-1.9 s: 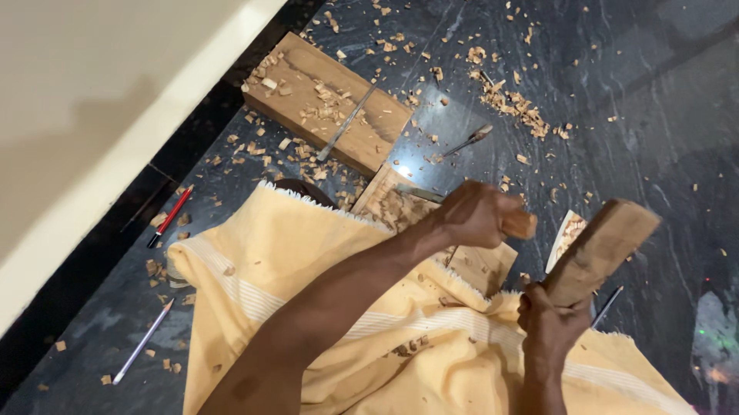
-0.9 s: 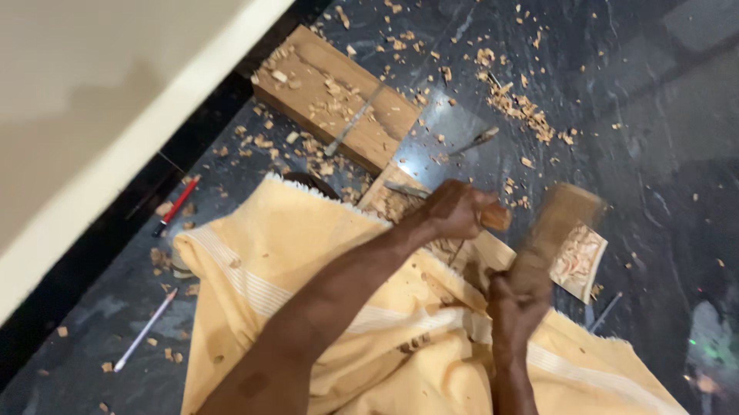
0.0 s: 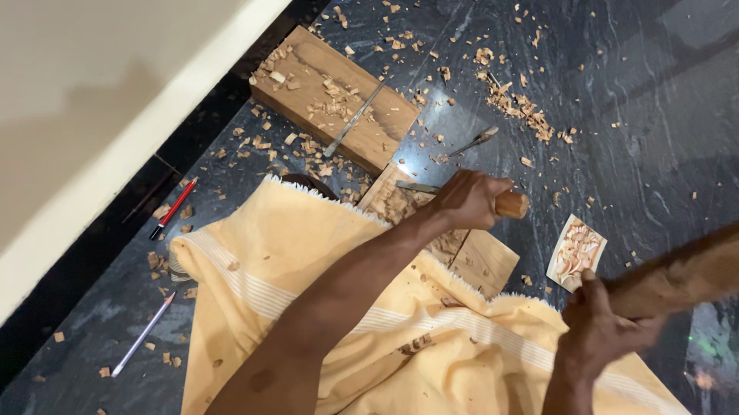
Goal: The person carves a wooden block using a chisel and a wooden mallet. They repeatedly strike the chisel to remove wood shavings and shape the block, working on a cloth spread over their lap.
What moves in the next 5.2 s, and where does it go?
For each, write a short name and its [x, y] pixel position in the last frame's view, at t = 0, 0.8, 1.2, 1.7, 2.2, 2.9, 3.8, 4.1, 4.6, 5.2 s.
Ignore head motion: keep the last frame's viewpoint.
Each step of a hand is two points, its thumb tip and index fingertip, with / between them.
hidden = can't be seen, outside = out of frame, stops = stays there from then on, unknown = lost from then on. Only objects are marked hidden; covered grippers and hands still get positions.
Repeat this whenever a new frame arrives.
wooden-handled chisel: [464, 196] [463, 201] [456, 198] [462, 196] [456, 202] [455, 196] [458, 209] [456, 201] [496, 225] [354, 130]
wooden block mallet: [670, 280] [648, 262] [663, 300] [612, 248] [558, 246] [667, 307] [628, 268] [614, 254] [567, 250] [534, 247]
left hand: [490, 210]/[503, 199] [495, 215]/[500, 213] [498, 214]/[493, 201] [487, 211]/[499, 201] [480, 211]/[505, 205] [486, 213]/[495, 200] [479, 219]/[488, 231] [475, 216]/[489, 211] [530, 290]/[526, 261] [397, 122]/[395, 114]
right hand: [587, 276]/[618, 285] [573, 273]/[614, 272] [591, 277]/[624, 290] [525, 266]/[547, 267] [500, 271]/[516, 267] [606, 286]/[643, 300] [550, 279]/[579, 280] [535, 273]/[535, 271] [509, 279]/[521, 267] [500, 263]/[517, 266]

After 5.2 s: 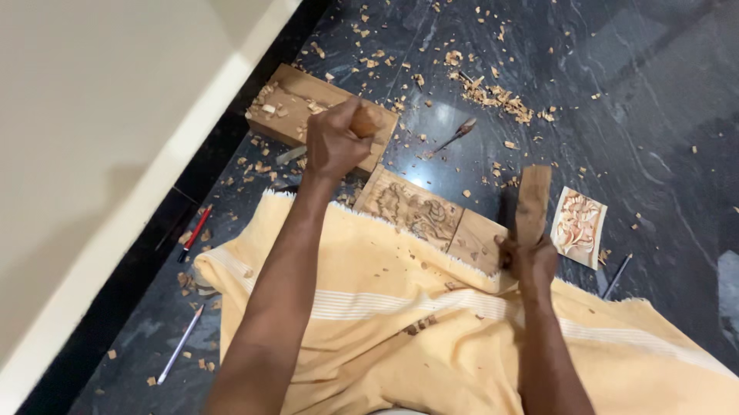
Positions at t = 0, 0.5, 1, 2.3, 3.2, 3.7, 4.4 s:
wooden-handled chisel: [334, 135] [337, 136] [331, 137] [325, 136] [317, 143] [317, 138] [321, 135]
wooden block mallet: [531, 216] [542, 202] [536, 228] [531, 235] [536, 237] [536, 232] [531, 233]
left hand: [371, 121]/[367, 113] [361, 126]/[351, 119] [356, 124]/[349, 117] [346, 122]/[337, 111] [330, 140]/[322, 136] [330, 134]/[323, 132] [340, 134]/[331, 129]
right hand: [501, 237]/[520, 238] [513, 219]/[532, 221] [502, 244]/[514, 249] [500, 250]/[509, 258] [508, 248]/[517, 247] [510, 243]/[518, 247] [507, 246]/[511, 247]

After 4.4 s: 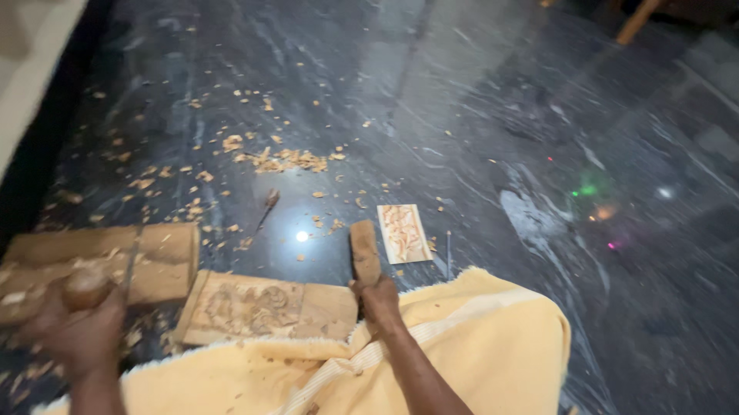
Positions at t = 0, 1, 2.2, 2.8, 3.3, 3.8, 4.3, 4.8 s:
wooden-handled chisel: [88, 300] [86, 278] [168, 266] [188, 271] [144, 269] [197, 269] [117, 264] [235, 261]
wooden block mallet: [366, 258] [363, 257] [376, 233] [306, 166] [321, 198] [250, 204] [343, 278] [389, 249]
left hand: [115, 285]/[99, 287] [99, 250]/[72, 248] [198, 240]/[187, 244] [215, 254]/[207, 249] [163, 242]/[157, 240] [226, 256]/[218, 254] [137, 240]/[114, 229] [269, 233]/[252, 235]
right hand: [353, 282]/[360, 279] [352, 280]/[364, 284] [355, 263]/[370, 264] [263, 222]/[280, 214] [302, 259]/[331, 218] [266, 249]/[261, 226] [339, 320]/[356, 295] [371, 300]/[384, 277]

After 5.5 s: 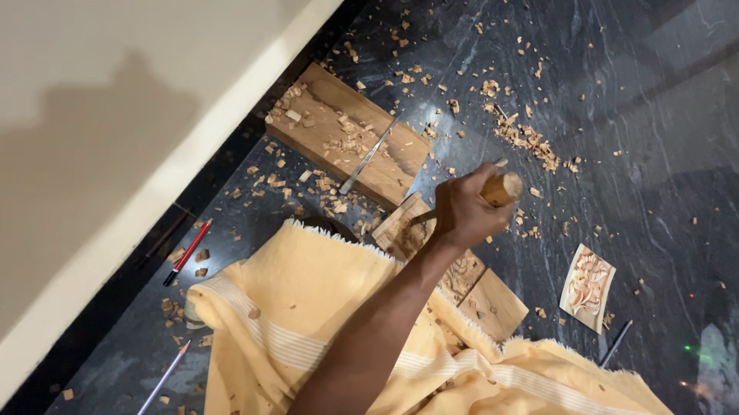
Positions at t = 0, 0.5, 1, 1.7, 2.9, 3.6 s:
wooden-handled chisel: [469, 202] [485, 218] [470, 209] [472, 210] [478, 217] [464, 199]
wooden block mallet: [651, 278] [706, 234] [713, 251] [564, 206] [707, 323] [545, 185]
left hand: [514, 195]/[500, 181] [529, 215]/[520, 207] [516, 206]/[500, 198] [517, 208]/[506, 191] [521, 219]/[514, 210] [500, 188]/[492, 169]
right hand: [613, 294]/[661, 286] [616, 250]/[654, 243] [628, 261]/[659, 255] [565, 260]/[596, 241] [632, 320]/[666, 322] [565, 230]/[604, 207]

